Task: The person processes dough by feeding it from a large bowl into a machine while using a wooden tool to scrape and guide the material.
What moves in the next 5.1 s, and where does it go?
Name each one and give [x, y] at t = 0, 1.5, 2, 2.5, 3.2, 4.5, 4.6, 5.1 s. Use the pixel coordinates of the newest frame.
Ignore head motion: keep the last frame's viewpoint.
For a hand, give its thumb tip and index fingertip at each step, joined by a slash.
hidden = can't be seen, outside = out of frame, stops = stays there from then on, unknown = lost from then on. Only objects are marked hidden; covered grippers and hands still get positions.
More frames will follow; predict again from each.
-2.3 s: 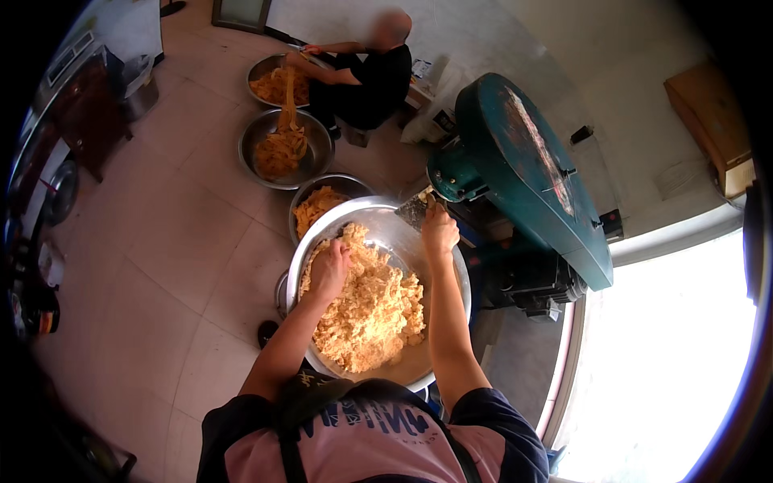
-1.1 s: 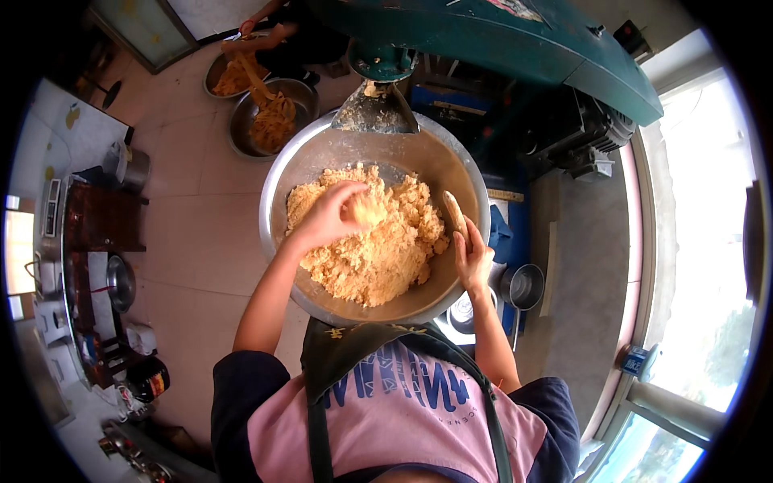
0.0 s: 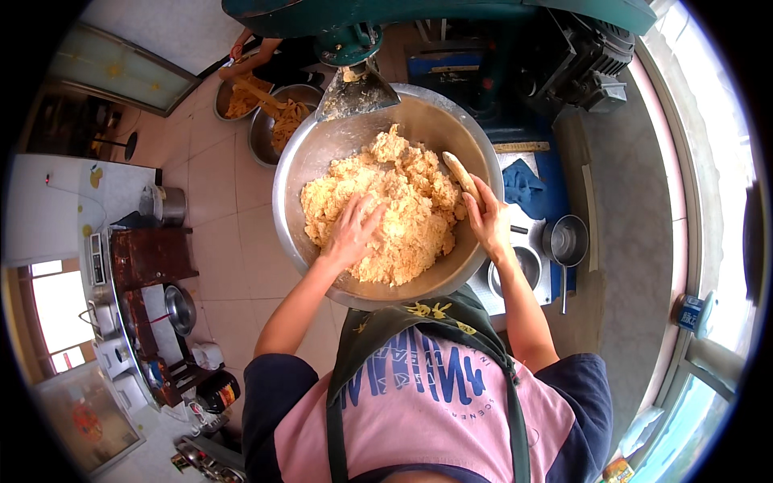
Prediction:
wooden stick: [461, 176] [415, 115] [371, 94] [370, 95] [367, 90] [383, 78] [387, 74] [367, 72]
large handful of yellow dough: [368, 217] [353, 91] [355, 88] [363, 84] [360, 83] [364, 83] [374, 79] [365, 84]
left hand: [369, 242]/[384, 205] [365, 117]/[341, 100] [368, 109]/[347, 97] [373, 105]/[346, 83] [364, 99]/[347, 89] [344, 181]/[342, 177] [339, 185]/[338, 182] [342, 189]/[341, 189]
right hand: [468, 197]/[473, 176] [428, 136]/[430, 110] [383, 106]/[372, 85] [382, 94]/[372, 94] [374, 97]/[375, 77] [390, 86]/[394, 86] [389, 78]/[392, 76] [373, 83]/[354, 62]

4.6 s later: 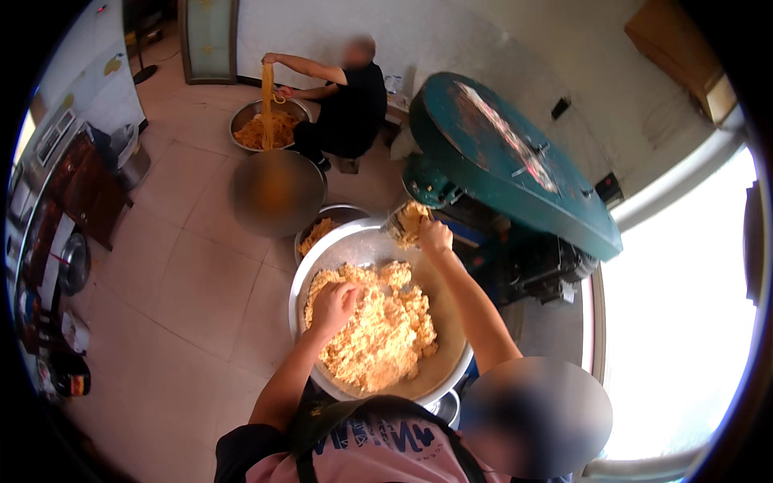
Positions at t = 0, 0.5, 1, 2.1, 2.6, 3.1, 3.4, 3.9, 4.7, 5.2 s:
right hand: [424, 227]/[425, 226] [412, 223]/[411, 199] [413, 228]/[411, 223] [426, 222]/[425, 217] [414, 226]/[415, 219] [425, 227]/[426, 226] [413, 230]/[412, 222] [416, 219]/[426, 225] [428, 228]/[435, 229] [421, 232]/[423, 231]

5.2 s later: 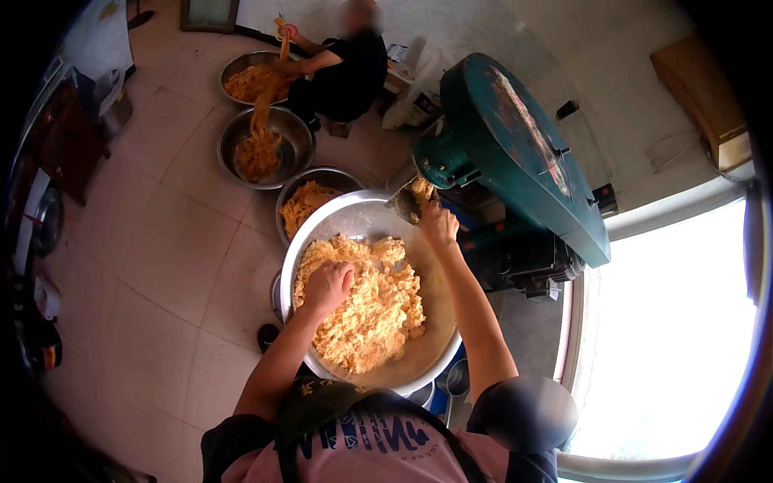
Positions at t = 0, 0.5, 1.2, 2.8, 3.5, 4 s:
wooden stick: [424, 202] [425, 189] [427, 195] [421, 199] [435, 198] [450, 239]
right hand: [426, 209]/[428, 208] [424, 196]/[427, 188] [429, 203]/[433, 207] [425, 200]/[431, 212] [436, 203]/[433, 211] [435, 269]/[442, 249]

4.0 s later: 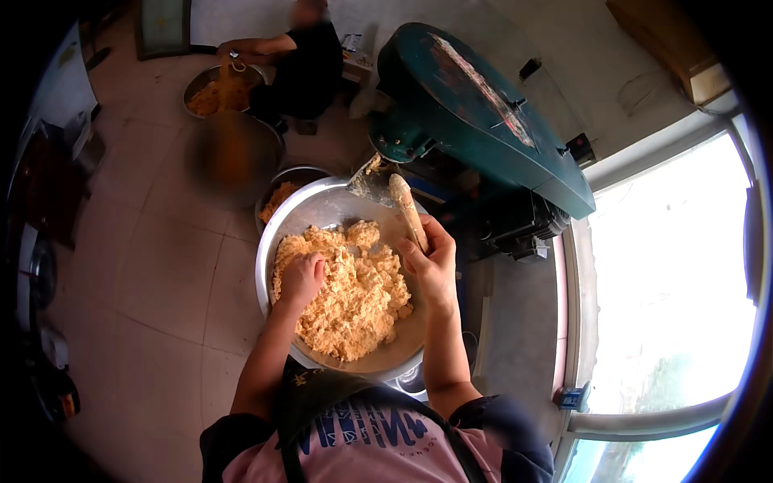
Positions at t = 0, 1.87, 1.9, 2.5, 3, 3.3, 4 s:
wooden stick: [408, 210] [434, 256] [439, 258] [470, 294] [434, 299] [420, 312] [417, 306]
handful of yellow dough: hidden hidden hidden hidden [329, 259] [352, 290] [364, 305]
left hand: [322, 261]/[321, 260] [317, 258]/[313, 256] [315, 258]/[312, 256] [309, 262]/[303, 256] [336, 273]/[328, 248] [359, 305]/[356, 281] [356, 319]/[366, 297]
right hand: [397, 243]/[403, 221] [424, 321]/[426, 304] [430, 327]/[430, 310] [456, 344]/[456, 331] [420, 310]/[427, 316] stops

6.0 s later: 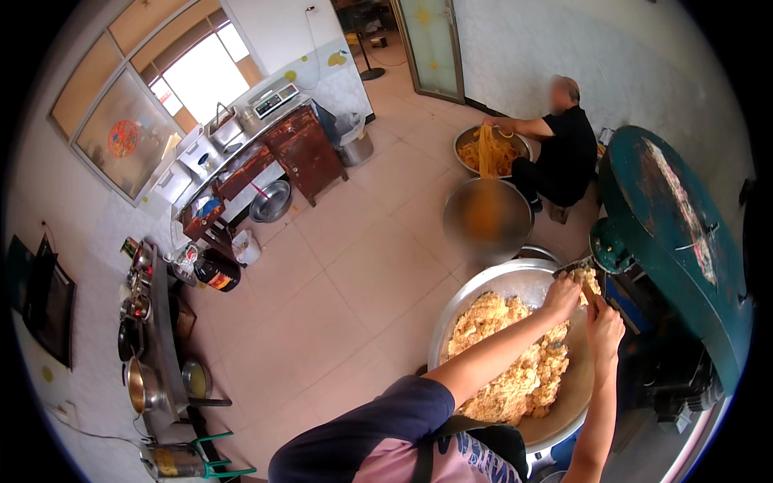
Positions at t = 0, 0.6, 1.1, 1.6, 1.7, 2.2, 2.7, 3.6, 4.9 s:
wooden stick: [589, 296] [596, 278] [598, 296] [595, 277] [598, 276] [603, 277] [604, 277] [562, 404] [577, 393]
handful of yellow dough: [585, 280] [590, 270] [591, 272] [588, 268] [592, 270] [593, 265] hidden hidden hidden
small lump of yellow dough: hidden hidden hidden hidden hidden hidden hidden [546, 302] [588, 270]
left hand: [573, 295]/[574, 280] [543, 324]/[556, 319] [505, 332]/[503, 329] [497, 335]/[505, 328] [497, 338]/[507, 331] [498, 340]/[507, 332] [498, 330]/[504, 323] [554, 311]/[542, 292] [571, 320]/[579, 310]
right hand: [593, 307]/[596, 303] [597, 284]/[601, 284] [603, 305]/[608, 299] [595, 288]/[598, 281] [596, 283]/[600, 279] [600, 281]/[603, 279] [596, 286]/[603, 284] [553, 414]/[557, 419] [567, 406]/[577, 405]

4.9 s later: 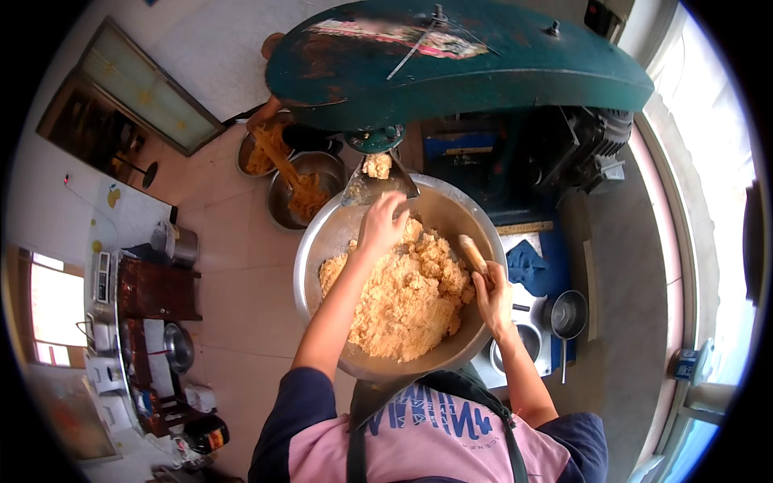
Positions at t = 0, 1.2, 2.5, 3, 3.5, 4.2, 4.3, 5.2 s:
wooden stick: [473, 257] [412, 159] [402, 157] [409, 159] [401, 160] [406, 158] [395, 166] [387, 160]
left hand: [406, 213]/[404, 199] [375, 274]/[375, 276] [396, 280]/[392, 277] [404, 286]/[400, 282] [399, 289]/[398, 284] [400, 281]/[401, 286] [402, 285]/[402, 289] [394, 288]/[393, 281]
right hand: [478, 274]/[486, 264] [405, 166]/[415, 165] [405, 162]/[412, 159] [411, 170]/[415, 161] [405, 168]/[406, 160] [404, 162]/[414, 153] [392, 170]/[400, 161] [390, 165]/[398, 160]

